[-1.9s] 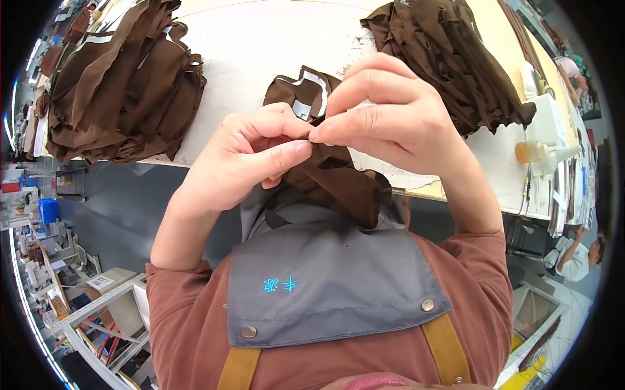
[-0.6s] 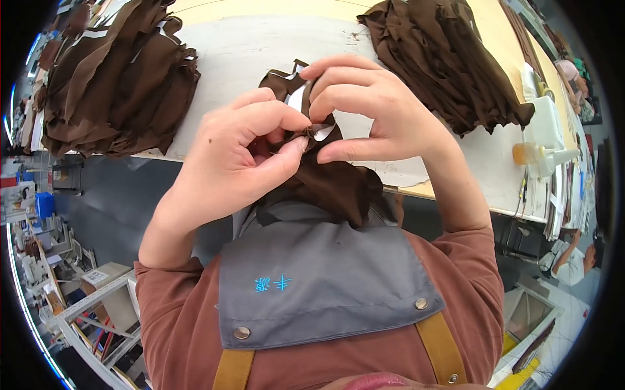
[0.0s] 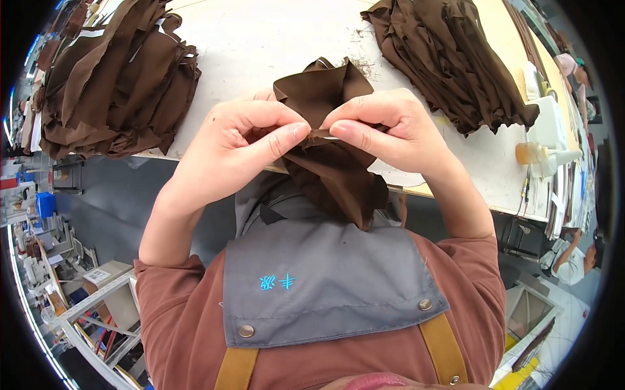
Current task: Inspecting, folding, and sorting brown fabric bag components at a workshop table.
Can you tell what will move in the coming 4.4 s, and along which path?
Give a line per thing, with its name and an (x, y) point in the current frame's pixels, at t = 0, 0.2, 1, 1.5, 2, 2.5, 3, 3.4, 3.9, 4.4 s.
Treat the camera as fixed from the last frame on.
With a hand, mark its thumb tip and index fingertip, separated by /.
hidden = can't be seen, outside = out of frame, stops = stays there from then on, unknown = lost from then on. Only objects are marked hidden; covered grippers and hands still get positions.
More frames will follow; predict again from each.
left hand: (300, 136)/(305, 134) (299, 139)/(302, 139) (300, 129)/(304, 133) (315, 141)/(313, 135) (318, 132)/(316, 122) (320, 133)/(317, 120) (314, 131)/(314, 125) (305, 131)/(309, 125) (309, 130)/(306, 128) (308, 134)/(307, 137)
right hand: (336, 133)/(333, 128) (334, 136)/(332, 138) (337, 133)/(331, 141) (337, 133)/(334, 132) (340, 125)/(341, 116) (341, 123)/(341, 117) (337, 127)/(336, 115) (338, 143)/(343, 121) (332, 127)/(338, 126) (329, 136)/(332, 138)

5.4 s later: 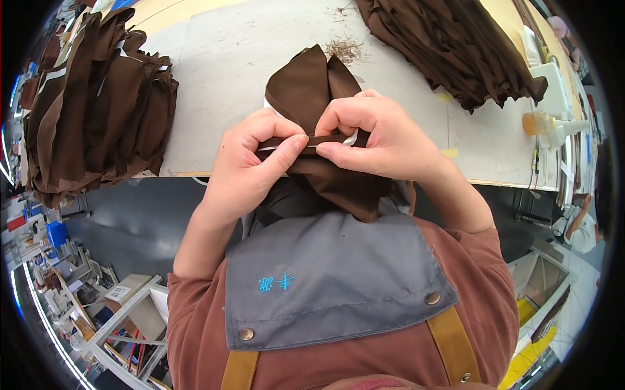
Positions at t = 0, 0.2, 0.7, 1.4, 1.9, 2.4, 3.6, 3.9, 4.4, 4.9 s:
brown fabric bag lining with white tape: (322, 141) (323, 151) (298, 133) (407, 26) (298, 146) outside (44, 116) stops
brown fabric bag lining with white tape: (471, 29) (471, 29) (471, 29) (471, 29) (471, 29) (471, 29) (501, 22) (514, 6) (347, 103) (339, 109)
left hand: (300, 142)/(301, 144) (296, 144)/(297, 143) (316, 47)/(300, 95) (244, 15)/(303, 2) (247, 79)/(271, 75) (220, 5)/outside (31, 165)/(34, 160) unknown
right hand: (326, 152)/(332, 144) (328, 148)/(332, 145) (271, 235)/(277, 229) (329, 238)/(313, 270) (311, 116)/(298, 67) unknown

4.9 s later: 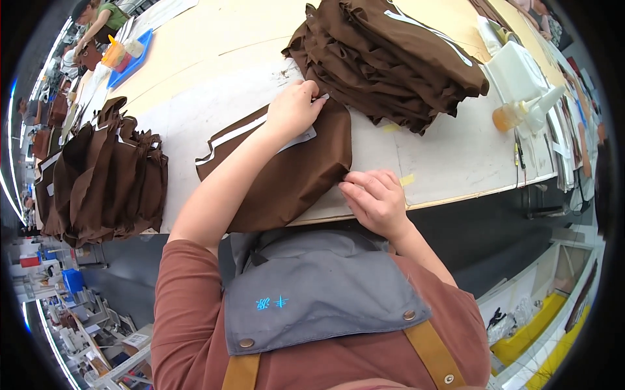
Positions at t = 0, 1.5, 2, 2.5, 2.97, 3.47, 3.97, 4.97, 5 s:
brown fabric bag lining with white tape: (288, 166) (217, 247) (219, 240) (213, 243) (221, 239) (238, 204) (241, 206) (214, 155) (209, 128)
left hand: (321, 101)/(311, 98) (205, 201)/(197, 189) (209, 201)/(215, 200) (218, 215)/(221, 209) (221, 207)/(225, 207) (231, 162)/(231, 175) (262, 103)/(274, 86) (200, 87)/(215, 63) (191, 68)/(210, 43)
right hand: (350, 192)/(347, 186) (229, 189)/(238, 173) (239, 190)/(240, 187) (245, 204)/(249, 206) (233, 207)/(241, 207) (244, 256)/(249, 252) (228, 285)/(226, 278) (212, 286)/(203, 279) (207, 286)/(194, 280)

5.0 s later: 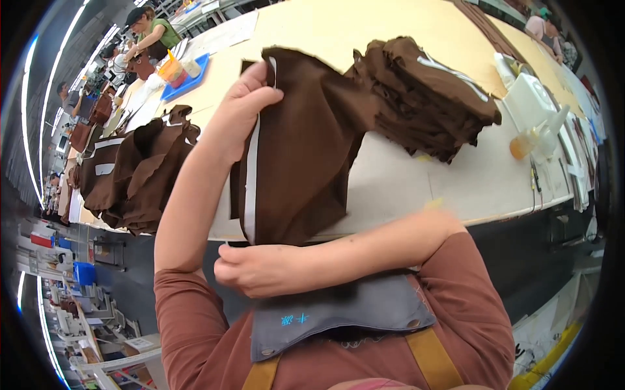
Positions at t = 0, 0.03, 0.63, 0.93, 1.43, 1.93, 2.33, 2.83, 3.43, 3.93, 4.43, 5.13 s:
brown fabric bag lining with white tape: (298, 151) (302, 129) (314, 185) (290, 202) (254, 225) (273, 218) (279, 215) (280, 213) (289, 211) (297, 211) (298, 214) (311, 209)
left hand: (287, 103)/(298, 88) (287, 85)/(299, 71) (274, 172)/(281, 147) (267, 187)/(255, 187) (222, 191)/(224, 179) (238, 180)/(243, 182) (248, 188)/(250, 188) (257, 192)/(259, 191) (261, 196)/(269, 198) (269, 199)/(276, 190) (281, 193)/(286, 188) (293, 201)/(298, 197)
right hand: (256, 281)/(249, 273) (252, 278)/(241, 271) (299, 155)/(262, 121) (280, 178)/(243, 141) (253, 197)/(248, 174) (272, 169)/(276, 170) (282, 178)/(279, 177) (267, 167)/(278, 180) (289, 186)/(289, 188) (295, 190)/(289, 172) (307, 183)/(292, 179) (319, 180)/(315, 182)

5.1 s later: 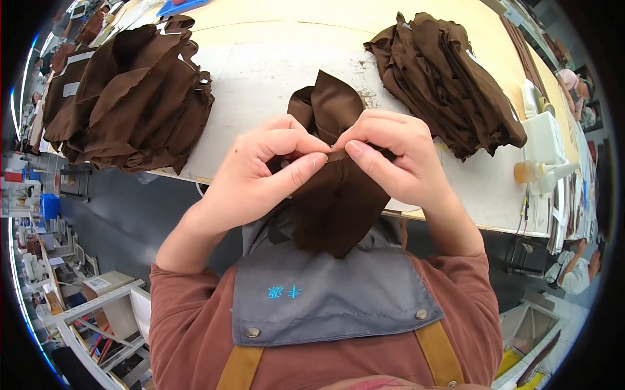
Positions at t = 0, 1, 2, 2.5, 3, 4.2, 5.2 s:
brown fabric bag lining with white tape: (337, 180) (336, 181) (339, 178) (336, 173) (335, 176) (364, 90) (339, 182)
left hand: (315, 164)/(323, 160) (332, 174)/(337, 169) (337, 182)/(336, 177) (317, 166)/(338, 165) (333, 176)/(333, 169) (318, 86)/(337, 46) (345, 101)/(355, 77)
right hand: (357, 147)/(350, 146) (369, 151)/(365, 164) (355, 156)/(354, 167) (363, 157)/(356, 153) (357, 164)/(352, 159) (443, 79)/(429, 23) (389, 100)/(387, 73)

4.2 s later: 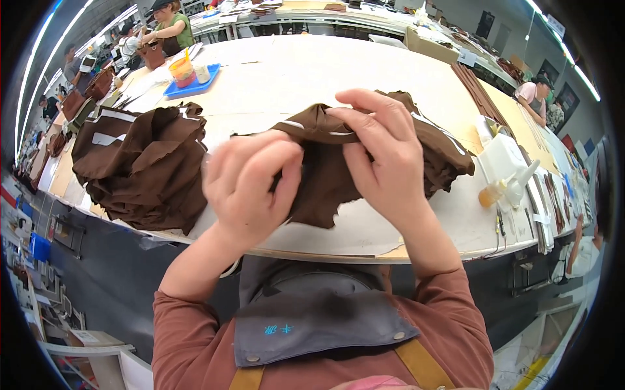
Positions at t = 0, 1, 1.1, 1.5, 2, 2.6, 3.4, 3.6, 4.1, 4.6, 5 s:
brown fabric bag lining with white tape: (322, 161) (318, 232) (331, 229) (378, 160) (320, 239) (330, 240) (349, 203) (298, 136) (129, 134) (153, 122) (153, 122)
brown fabric bag lining with white tape: (435, 136) (435, 136) (435, 136) (435, 136) (435, 136) (435, 136) (435, 136) (435, 136) (435, 136) (429, 138) (412, 98)
left hand: (289, 157)/(293, 137) (307, 167)/(312, 152) (320, 165)/(322, 135) (328, 148)/(318, 112) (300, 184)/(281, 151) (284, 205)/(297, 209) (305, 163)/(306, 128) (220, 76)/(204, 69) (84, 124)/(81, 110) (105, 166)/(104, 149) (179, 224)/(183, 210)
right hand: (357, 141)/(338, 114) (336, 163)/(331, 147) (352, 134)/(346, 124) (392, 94)/(374, 82) (307, 170)/(314, 168) (325, 188)/(320, 197) (347, 137)/(337, 121) (363, 101)/(365, 73) (362, 168)/(362, 160) (419, 139)/(426, 126) (423, 93)/(427, 92)

